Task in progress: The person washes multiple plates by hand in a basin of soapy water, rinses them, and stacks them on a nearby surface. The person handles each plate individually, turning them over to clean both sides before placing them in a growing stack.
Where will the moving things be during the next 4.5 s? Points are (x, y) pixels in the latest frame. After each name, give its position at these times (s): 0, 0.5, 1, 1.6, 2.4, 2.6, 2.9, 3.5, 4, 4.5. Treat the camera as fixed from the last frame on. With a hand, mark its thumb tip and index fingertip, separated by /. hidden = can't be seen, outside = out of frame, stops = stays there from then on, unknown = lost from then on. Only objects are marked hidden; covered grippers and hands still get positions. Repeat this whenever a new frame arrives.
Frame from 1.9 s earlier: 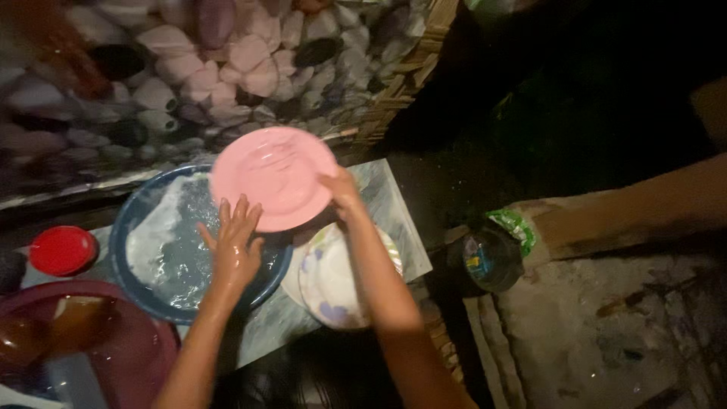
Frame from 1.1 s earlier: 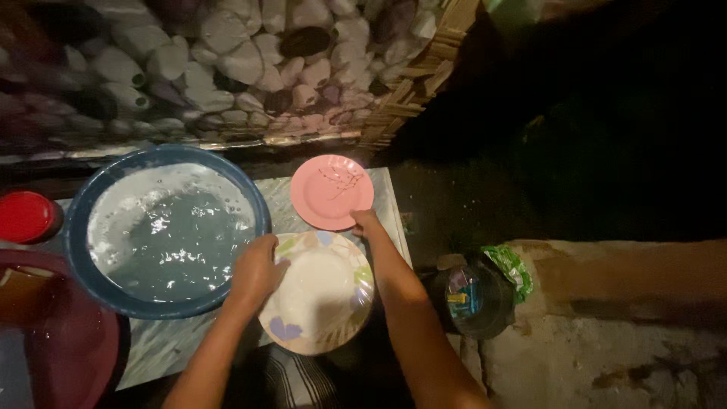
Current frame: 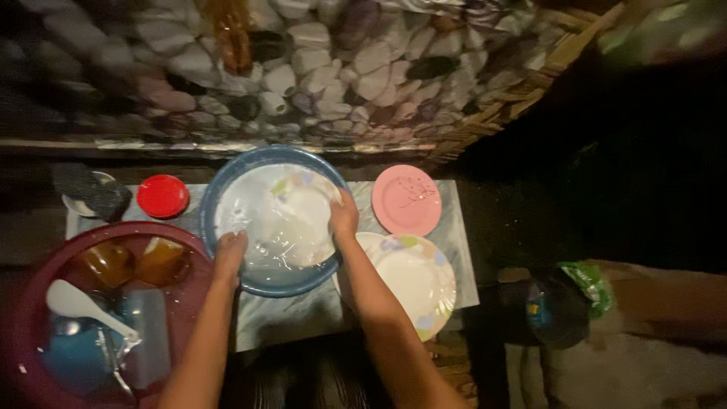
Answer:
white floral-rimmed plate: (293, 220) (278, 236) (267, 216) (270, 231) (269, 220) (287, 205) (274, 219) (265, 224) (269, 236) (256, 228)
left hand: (244, 232)/(244, 246) (241, 223)/(246, 214) (233, 198)/(240, 202) (249, 203)/(250, 206) (234, 184)/(236, 195) (243, 191)/(251, 192) (243, 222)/(251, 210) (263, 230)/(259, 195) (273, 227)/(275, 221) (241, 238)/(245, 226)
right hand: (333, 200)/(341, 189) (325, 215)/(323, 209) (242, 248)/(239, 228) (293, 207)/(278, 200) (250, 258)/(244, 230) (318, 222)/(324, 210) (333, 218)/(328, 218) (252, 214)/(246, 200) (265, 171)/(271, 185) (330, 219)/(327, 218)

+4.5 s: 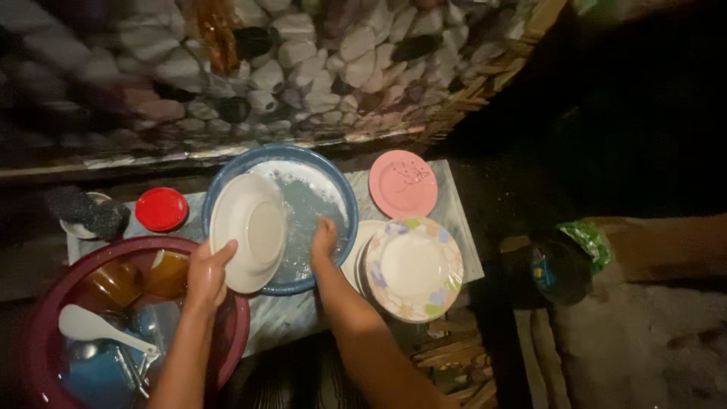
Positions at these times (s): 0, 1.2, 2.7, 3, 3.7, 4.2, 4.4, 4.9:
white floral-rimmed plate: (249, 232) (284, 220) (269, 230) (286, 205) (436, 185) (406, 182) stops
left hand: (235, 243)/(237, 231) (237, 233)/(241, 224) (254, 214)/(255, 205) (280, 200)/(281, 191) (344, 219)/(342, 215) (335, 216)/(331, 210) (329, 213)/(325, 208) (302, 207)/(301, 206)
right hand: (322, 215)/(319, 215) (333, 207)/(331, 201) (253, 207)/(248, 202) (324, 197)/(319, 188) (461, 198)/(459, 193) (428, 218)/(428, 209) (425, 236)/(423, 218) (412, 235)/(413, 214)

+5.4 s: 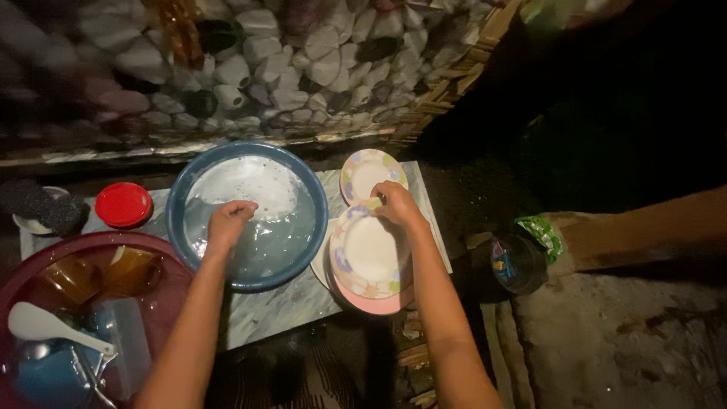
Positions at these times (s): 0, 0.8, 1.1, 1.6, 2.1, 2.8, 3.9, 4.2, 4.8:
white floral-rimmed plate: (371, 248) (318, 196) (266, 210) (237, 225) (239, 211) (239, 228) (221, 219) (237, 225) (226, 212)
left hand: (253, 210)/(255, 207) (232, 213)/(234, 211) (213, 226)/(213, 221) (200, 221)/(204, 219) (203, 197)/(209, 217) (221, 204)/(228, 212) (213, 230)/(213, 203) (218, 249)/(225, 213) (208, 221)/(210, 209)
right hand: (373, 215)/(375, 199) (353, 171)/(358, 166) (303, 189)/(305, 178) (277, 211)/(279, 202) (209, 240)/(206, 213) (233, 218)/(227, 203) (214, 215)/(199, 208) (236, 160)/(232, 161) (277, 171)/(272, 187)

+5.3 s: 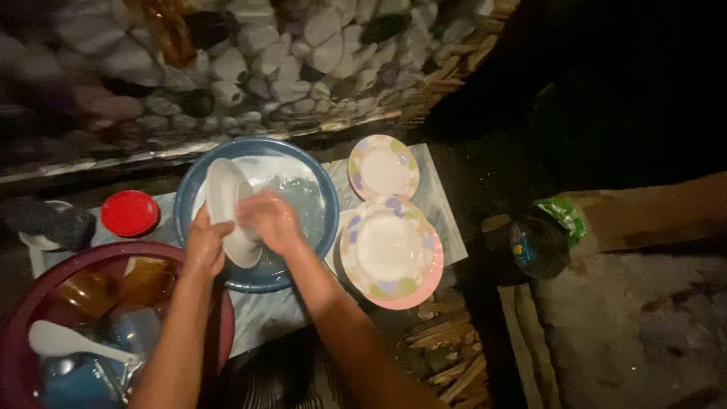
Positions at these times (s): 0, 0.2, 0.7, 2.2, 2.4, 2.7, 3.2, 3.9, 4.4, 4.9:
white floral-rimmed plate: (233, 212) (257, 200) (286, 215) (245, 231) (251, 225) (260, 199) (386, 150) (386, 175) stops
white floral-rimmed plate: (387, 248) (387, 248) (387, 248) (387, 248) (387, 248) (387, 248) (387, 248) (387, 248) (388, 248) (320, 189)
left hand: (233, 224)/(228, 194) (267, 215)/(269, 200) (237, 245)/(227, 229) (223, 221)/(226, 213) (239, 208)/(240, 200) (249, 198)/(249, 186) (278, 189)/(275, 178) (320, 198)/(311, 185) (315, 197)/(308, 184) (226, 217)/(234, 211)
right hand: (251, 220)/(244, 213) (248, 199)/(265, 176) (314, 197)/(315, 192) (238, 221)/(237, 215) (244, 215)/(235, 199) (296, 192)/(286, 180) (430, 169)/(429, 167) (411, 191)/(409, 198) (398, 216)/(397, 197) (352, 178)/(357, 167)

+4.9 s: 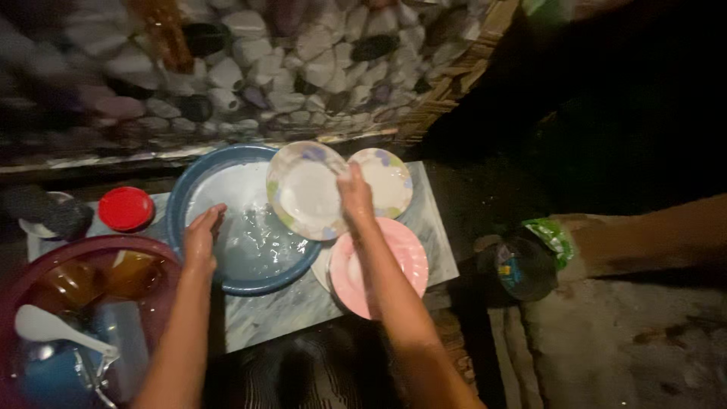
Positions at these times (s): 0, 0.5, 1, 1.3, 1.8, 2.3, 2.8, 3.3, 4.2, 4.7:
white floral-rimmed plate: (310, 191) (248, 240) (239, 234) (208, 218) (227, 239) (222, 235) (239, 211) (221, 228) (230, 230) (219, 223)
left hand: (213, 211)/(223, 206) (185, 233)/(184, 229) (196, 211)/(209, 212) (159, 200)/(172, 201) (193, 209)/(196, 216) (186, 201)/(189, 220) (183, 202)/(189, 212) (199, 223)/(204, 212) (227, 227)/(227, 219) (194, 225)/(199, 219)
right hand: (340, 181)/(346, 170) (283, 217)/(286, 211) (232, 215)/(242, 201) (199, 271)/(188, 250) (240, 230)/(239, 222) (218, 238)/(227, 222) (278, 209)/(281, 201) (303, 217)/(292, 217) (238, 166)/(243, 175) (288, 205)/(278, 215)

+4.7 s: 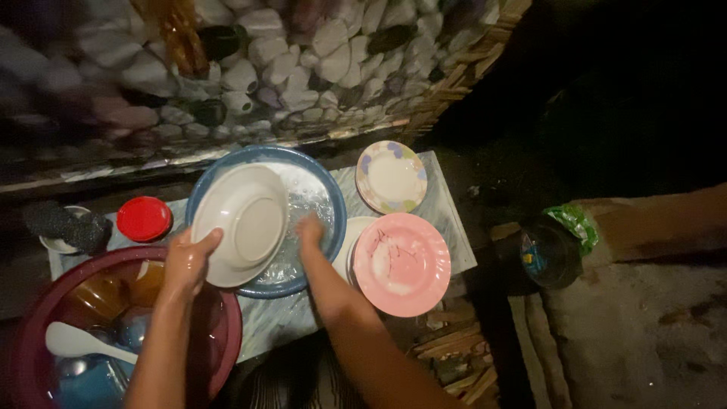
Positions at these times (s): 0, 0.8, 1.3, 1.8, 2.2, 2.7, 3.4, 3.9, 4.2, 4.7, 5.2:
white floral-rimmed plate: (240, 225) (289, 195) (268, 238) (265, 226) (221, 223) (243, 231) (320, 171) (426, 183) (403, 175) stops
pink plastic plate: (401, 265) (401, 265) (401, 265) (401, 265) (401, 265) (401, 265) (401, 265) (401, 265) (401, 265) (401, 260) (385, 233)
left hand: (218, 230)/(221, 223) (292, 257)/(297, 232) (218, 232)/(218, 226) (215, 209)/(227, 207) (180, 202)/(191, 206) (226, 218)/(231, 211) (248, 187)/(245, 179) (280, 195)/(277, 188) (280, 196)/(280, 190) (271, 198)/(270, 192) (240, 203)/(241, 196)
right hand: (304, 203)/(295, 213) (321, 180)/(322, 166) (313, 214)/(311, 210) (221, 213)/(232, 184) (267, 240)/(259, 230) (250, 189)/(232, 203) (375, 172)/(369, 161) (443, 191)/(443, 188) (419, 195)/(417, 203) (408, 230)/(407, 211) (406, 205)/(411, 196)

